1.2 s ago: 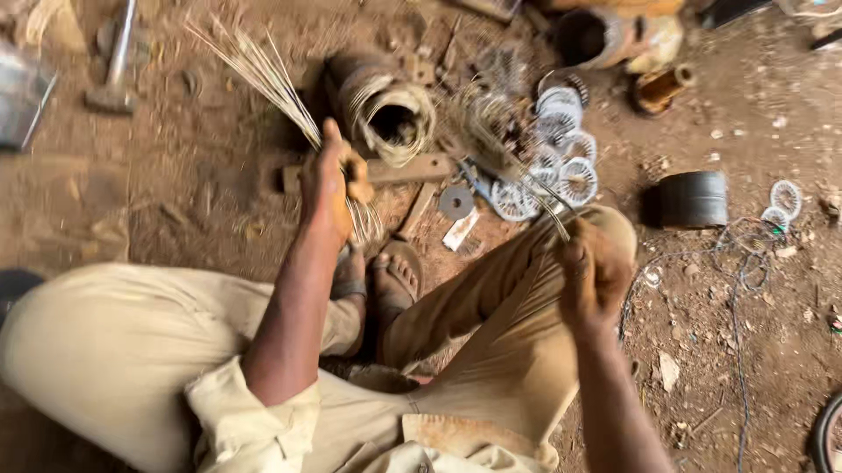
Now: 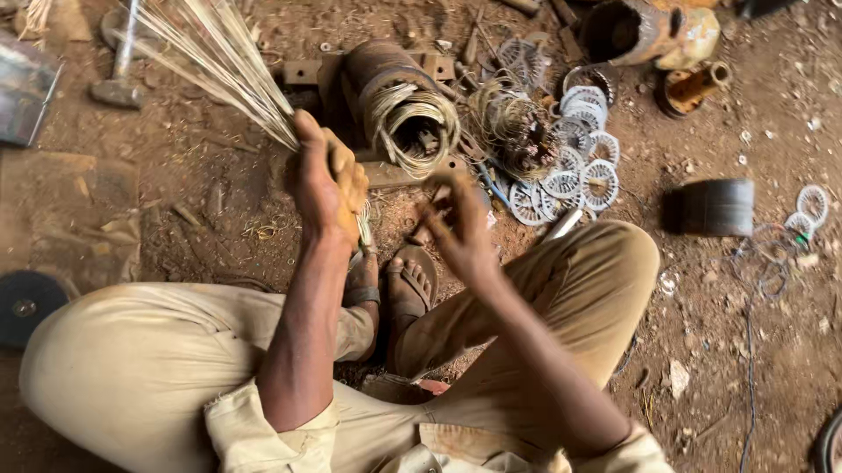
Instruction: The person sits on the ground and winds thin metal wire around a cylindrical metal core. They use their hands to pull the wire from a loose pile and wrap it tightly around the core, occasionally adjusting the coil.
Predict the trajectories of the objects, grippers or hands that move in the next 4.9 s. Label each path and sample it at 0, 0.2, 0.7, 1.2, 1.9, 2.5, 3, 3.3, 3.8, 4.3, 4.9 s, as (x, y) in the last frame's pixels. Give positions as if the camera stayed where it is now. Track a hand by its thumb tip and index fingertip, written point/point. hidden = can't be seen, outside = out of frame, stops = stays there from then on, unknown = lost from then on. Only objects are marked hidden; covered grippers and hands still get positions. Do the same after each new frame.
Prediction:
bundle of straight metal wires: (287, 129) (299, 133) (315, 134) (300, 131) (283, 138) (302, 154) (333, 156) (351, 150) (355, 155) (331, 152) (369, 162)
few thin wire strands: hidden hidden hidden (416, 143) (512, 209) (711, 60) (386, 136) hidden hidden hidden hidden
left hand: (315, 119)/(341, 166) (323, 118)/(333, 171) (350, 120)/(353, 162) (344, 120)/(346, 160) (319, 126)/(332, 162) (328, 147)/(354, 163) (363, 166)/(380, 146) (396, 160)/(403, 160) (383, 162)/(408, 187) (366, 152)/(398, 177) (418, 170)/(435, 196)
right hand: (417, 201)/(422, 181) (422, 189)/(426, 147) (438, 139)/(435, 137) (426, 148)/(427, 147) (544, 250)/(542, 249) (751, 195)/(673, 215) (449, 206)/(443, 236) (427, 225)/(430, 245) (402, 262)/(406, 205) (400, 241)/(400, 204) (404, 241)/(411, 226)

